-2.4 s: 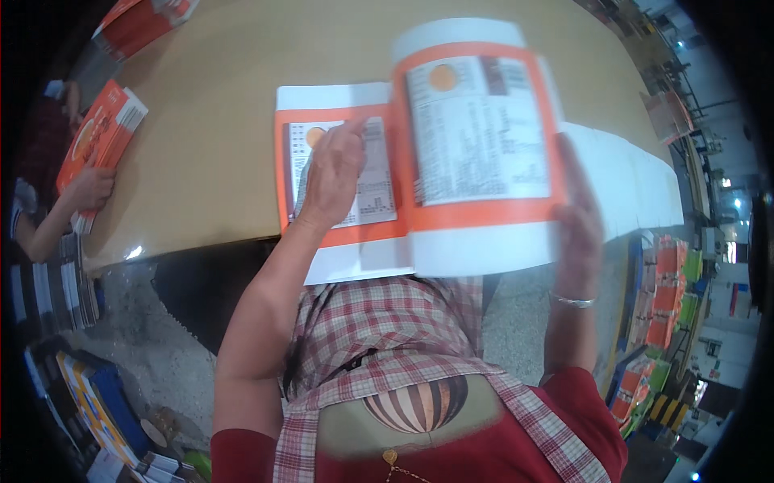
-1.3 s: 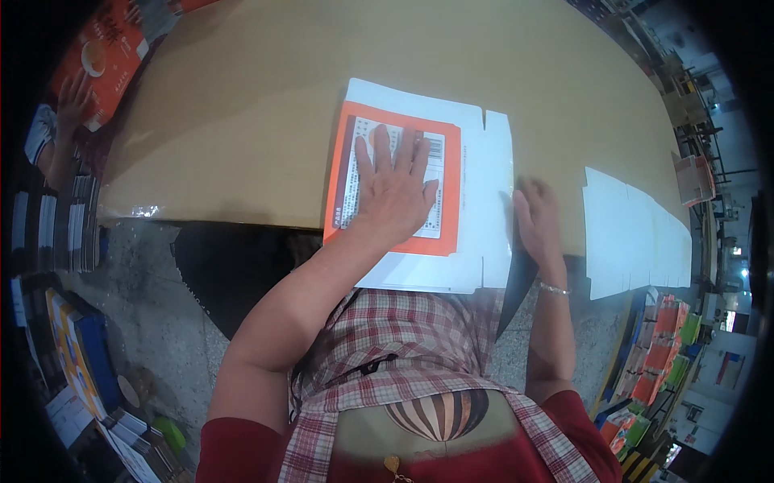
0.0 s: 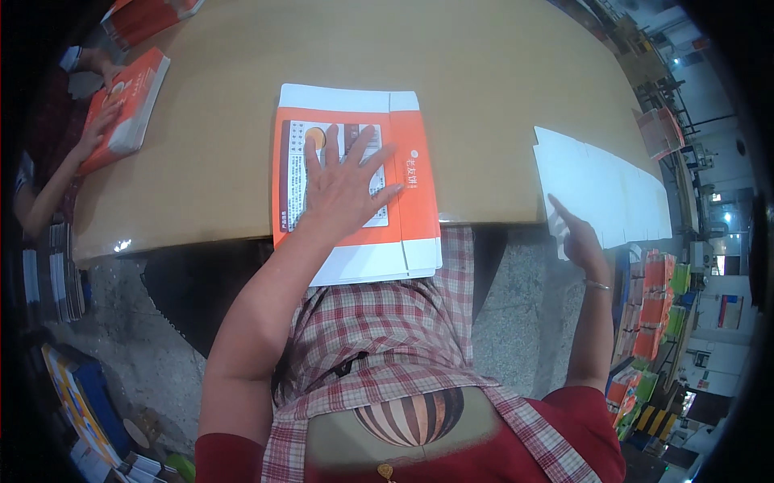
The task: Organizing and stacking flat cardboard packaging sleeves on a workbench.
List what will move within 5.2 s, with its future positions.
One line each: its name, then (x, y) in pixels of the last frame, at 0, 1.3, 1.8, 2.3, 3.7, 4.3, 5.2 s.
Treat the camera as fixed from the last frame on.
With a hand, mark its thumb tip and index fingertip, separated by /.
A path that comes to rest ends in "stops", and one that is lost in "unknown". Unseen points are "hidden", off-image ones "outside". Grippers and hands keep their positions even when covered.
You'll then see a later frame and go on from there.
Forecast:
orange and white cardboard sleeve: (602, 193) (395, 149) (373, 175) (375, 178) (360, 183) (360, 183) hidden
orange and white cardboard sleeve: hidden (602, 197) (602, 197) (602, 197) (609, 197) (399, 173) (372, 177)
right hand: (567, 234)/(554, 192) (456, 205)/(478, 152) (430, 215)/(447, 176) (464, 166)/(466, 155) (574, 225)/(573, 179) (446, 225)/(462, 175) (465, 156)/(471, 151)

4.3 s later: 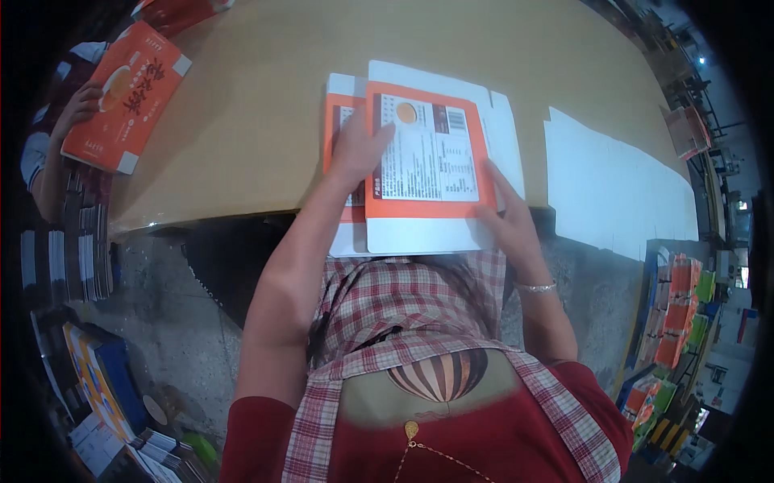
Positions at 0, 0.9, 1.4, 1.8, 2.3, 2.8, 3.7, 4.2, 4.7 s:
orange and white cardboard sleeve: (438, 157) (411, 161) (398, 163) (399, 165) (399, 165) (399, 165) hidden hidden hidden
orange and white cardboard sleeve: (619, 187) (619, 187) (619, 187) (619, 187) (591, 158) (446, 152) (415, 160) (409, 162) (398, 165)
left hand: (393, 123)/(383, 109) (414, 139)/(398, 105) (422, 144)/(414, 109) (425, 151)/(425, 119) (426, 143)/(421, 111) (392, 113)/(381, 111) (383, 131)/(377, 101) (427, 143)/(415, 108) (427, 144)/(434, 116)
right hand: (480, 208)/(496, 162) (499, 144)/(504, 140) (434, 166)/(450, 129) (538, 204)/(546, 168) (630, 219)/(641, 149) (490, 218)/(497, 167) (434, 213)/(466, 168) (472, 126)/(471, 103) (465, 211)/(469, 184)

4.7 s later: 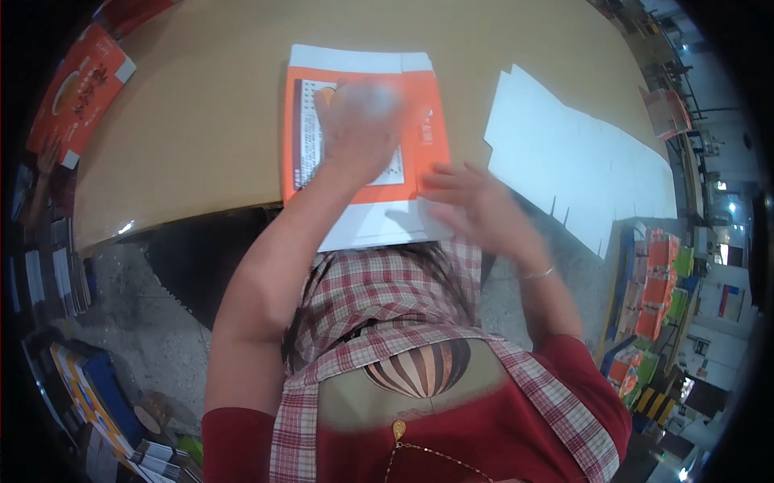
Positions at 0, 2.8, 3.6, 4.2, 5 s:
orange and white cardboard sleeve: (580, 159) (388, 148) (366, 158) (367, 174) (367, 174)
orange and white cardboard sleeve: hidden (622, 179) (622, 179) (636, 189) (412, 146)
left hand: (396, 124)/(404, 94) (391, 125)/(375, 87) (381, 152)/(389, 118) (385, 166)/(393, 125) (372, 124)/(357, 102)
right hand: (439, 194)/(442, 165) (478, 122)/(489, 98) (385, 177)/(404, 132) (571, 236)/(572, 187) (461, 198)/(484, 142)

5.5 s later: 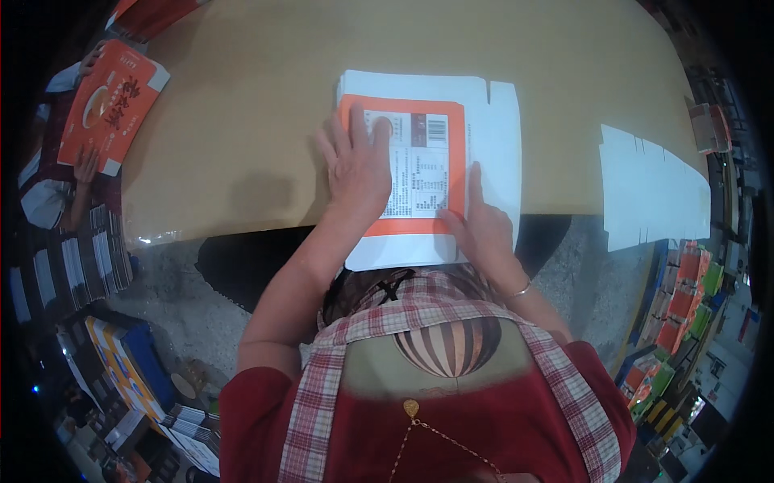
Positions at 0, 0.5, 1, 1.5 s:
orange and white cardboard sleeve: (426, 169) (414, 169) (406, 163) (406, 163)
orange and white cardboard sleeve: (654, 190) (654, 190) (654, 190) (615, 146)
left hand: (383, 153)/(380, 110) (432, 158)/(418, 116) (434, 162)/(444, 130) (433, 151)/(437, 120)
right hand: (442, 213)/(482, 167) (483, 153)/(478, 110) (496, 244)/(502, 202) (624, 196)/(645, 148)

